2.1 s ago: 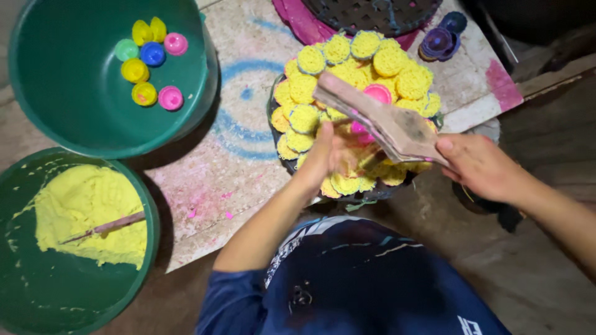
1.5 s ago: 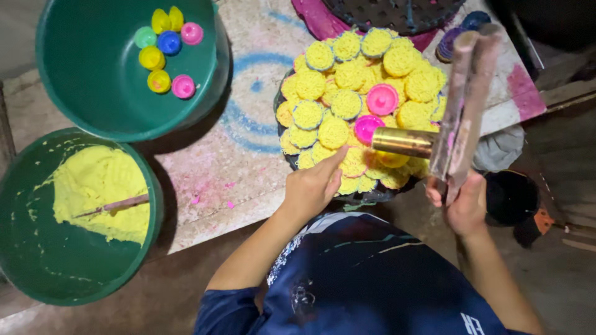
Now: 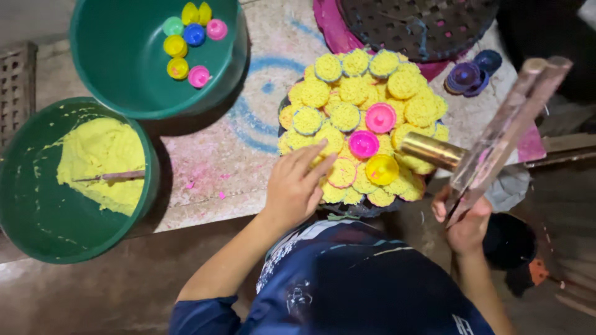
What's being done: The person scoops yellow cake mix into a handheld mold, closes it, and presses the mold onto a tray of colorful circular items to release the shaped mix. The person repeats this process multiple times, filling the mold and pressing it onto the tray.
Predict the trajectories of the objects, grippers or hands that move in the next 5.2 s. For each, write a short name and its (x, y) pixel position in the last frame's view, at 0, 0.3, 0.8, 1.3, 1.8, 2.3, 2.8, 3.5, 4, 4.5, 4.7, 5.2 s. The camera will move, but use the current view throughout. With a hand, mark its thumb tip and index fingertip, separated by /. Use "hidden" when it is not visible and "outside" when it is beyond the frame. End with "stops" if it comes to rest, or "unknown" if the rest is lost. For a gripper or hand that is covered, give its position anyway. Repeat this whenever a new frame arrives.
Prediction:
wooden hand press mold with brass cylinder: (480, 160) (295, 248) outside (1, 290) outside outside outside outside outside outside (8, 249) outside
wooden-handled spatula: (112, 177) (112, 177) (112, 177) (106, 178) (99, 179) (106, 192) (114, 206) (62, 193) (52, 224) (43, 216) (44, 231) (36, 222)
left hand: (319, 186)/(335, 155) (329, 257)/(335, 247) outside (12, 310)/(34, 284) outside (1, 262)/outside outside (21, 247)/outside (7, 258)/outside (6, 259)/outside (42, 252)/(9, 229) (5, 264)/outside
right hand: (487, 208)/(444, 191) (339, 273)/(346, 223) outside/(137, 324) outside (84, 183)/(85, 179) (81, 206)/(82, 204) (55, 229)/(82, 219) outside outside outside outside outside

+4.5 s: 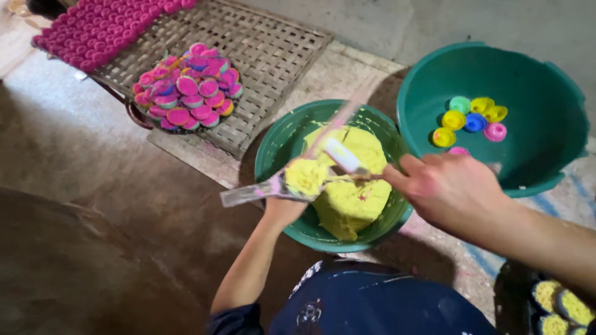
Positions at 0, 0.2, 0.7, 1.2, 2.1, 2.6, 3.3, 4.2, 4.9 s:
wooden hand press mold with brass cylinder: (303, 174) (320, 178) (321, 175) (300, 163) (306, 153) (292, 148) (558, 325) outside outside
wooden-handled spatula: (365, 177) (350, 185) (352, 175) (342, 152) (363, 178) (368, 184) (383, 161) stops
left hand: (320, 185)/(308, 160) (338, 198)/(334, 167) (338, 194)/(334, 159) (320, 164)/(301, 139) (313, 155)/(280, 121) (305, 175)/(305, 156) (541, 323)/(549, 300) outside outside
right hand: (424, 188)/(406, 176) (378, 195)/(372, 187) (386, 192)/(379, 180) (372, 176)/(364, 151) (367, 189)/(355, 167) (375, 184)/(372, 157) outside outside outside

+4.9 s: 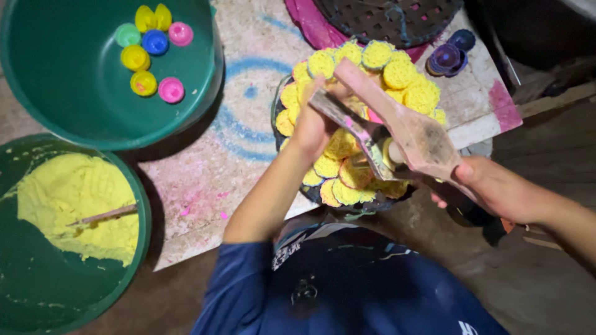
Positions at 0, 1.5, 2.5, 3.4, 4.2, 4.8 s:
wooden hand press mold with brass cylinder: (414, 147) (401, 111) (409, 112) (442, 96) (416, 99) (416, 90)
left hand: (317, 81)/(354, 86) (309, 48)/(328, 57) (321, 36)/(339, 50) (355, 81)/(371, 73) (350, 33)/(351, 54) (349, 24)/(357, 41)
right hand: (459, 166)/(427, 184) (433, 118)/(432, 159) (444, 113)/(442, 156) (482, 121)/(453, 149) (449, 110)/(443, 126) (451, 109)/(445, 116)

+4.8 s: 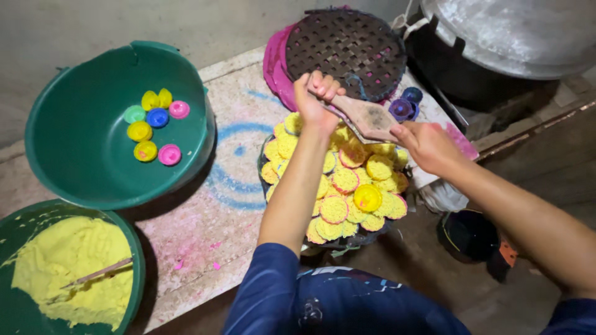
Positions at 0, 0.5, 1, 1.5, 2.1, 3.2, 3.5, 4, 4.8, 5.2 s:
wooden hand press mold with brass cylinder: (369, 119) (391, 98) (327, 251) outside outside outside outside outside outside outside
wooden-handled spatula: (98, 273) (98, 273) (98, 273) (98, 273) hidden (136, 286) (135, 288) (91, 306) outside (82, 305)
left hand: (309, 77)/(316, 88) (342, 150)/(336, 118) (346, 266)/(358, 235) outside outside outside outside outside outside outside
right hand: (397, 130)/(400, 138) (422, 117)/(416, 138) (375, 278)/(372, 221) outside (19, 333)/outside (117, 316)/(101, 308) (116, 323)/(93, 314) outside/(54, 334) outside outside/(41, 334)

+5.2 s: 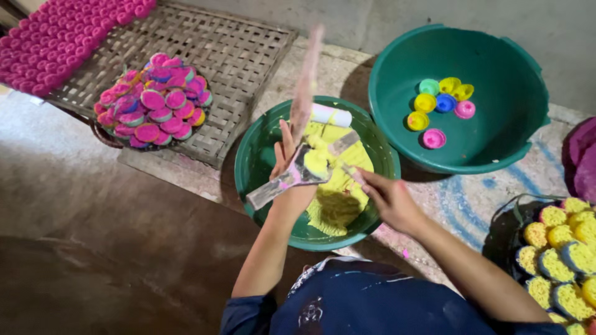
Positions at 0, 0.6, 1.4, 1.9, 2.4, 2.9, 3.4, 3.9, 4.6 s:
wooden hand press mold with brass cylinder: (307, 160) (328, 182) (287, 166) (297, 163) (307, 156) outside outside outside outside
wooden-handled spatula: (350, 171) (354, 187) (357, 176) (339, 171) (354, 181) (381, 167) stops
left hand: (322, 169)/(308, 140) (344, 203)/(340, 159) (310, 174)/(299, 141) (310, 175)/(296, 151) (321, 185)/(323, 169) outside/(592, 284) outside outside outside
right hand: (363, 189)/(358, 170) (366, 197)/(367, 192) (398, 193)/(377, 174) (352, 190)/(343, 173) (373, 179)/(376, 134) outside outside outside outside

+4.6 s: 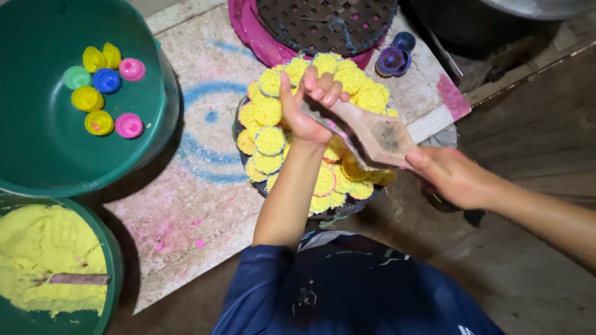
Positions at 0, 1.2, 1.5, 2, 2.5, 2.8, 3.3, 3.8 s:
wooden hand press mold with brass cylinder: (380, 140) (394, 126) (399, 130) (385, 118) (362, 109) (372, 96) (375, 91) (393, 70)
left hand: (280, 74)/(307, 91) (298, 53)/(320, 76) (337, 114)/(353, 115) (333, 86)/(338, 80) (305, 45)/(309, 63) (311, 36)/(314, 55) (315, 35)/(331, 46) (322, 125)/(328, 94)
right hand: (414, 153)/(409, 171) (431, 142)/(440, 169) (433, 143)/(432, 172) (419, 132)/(409, 164) (388, 120)/(382, 133) (397, 109)/(396, 125) (401, 106)/(397, 124) (415, 93)/(406, 116)

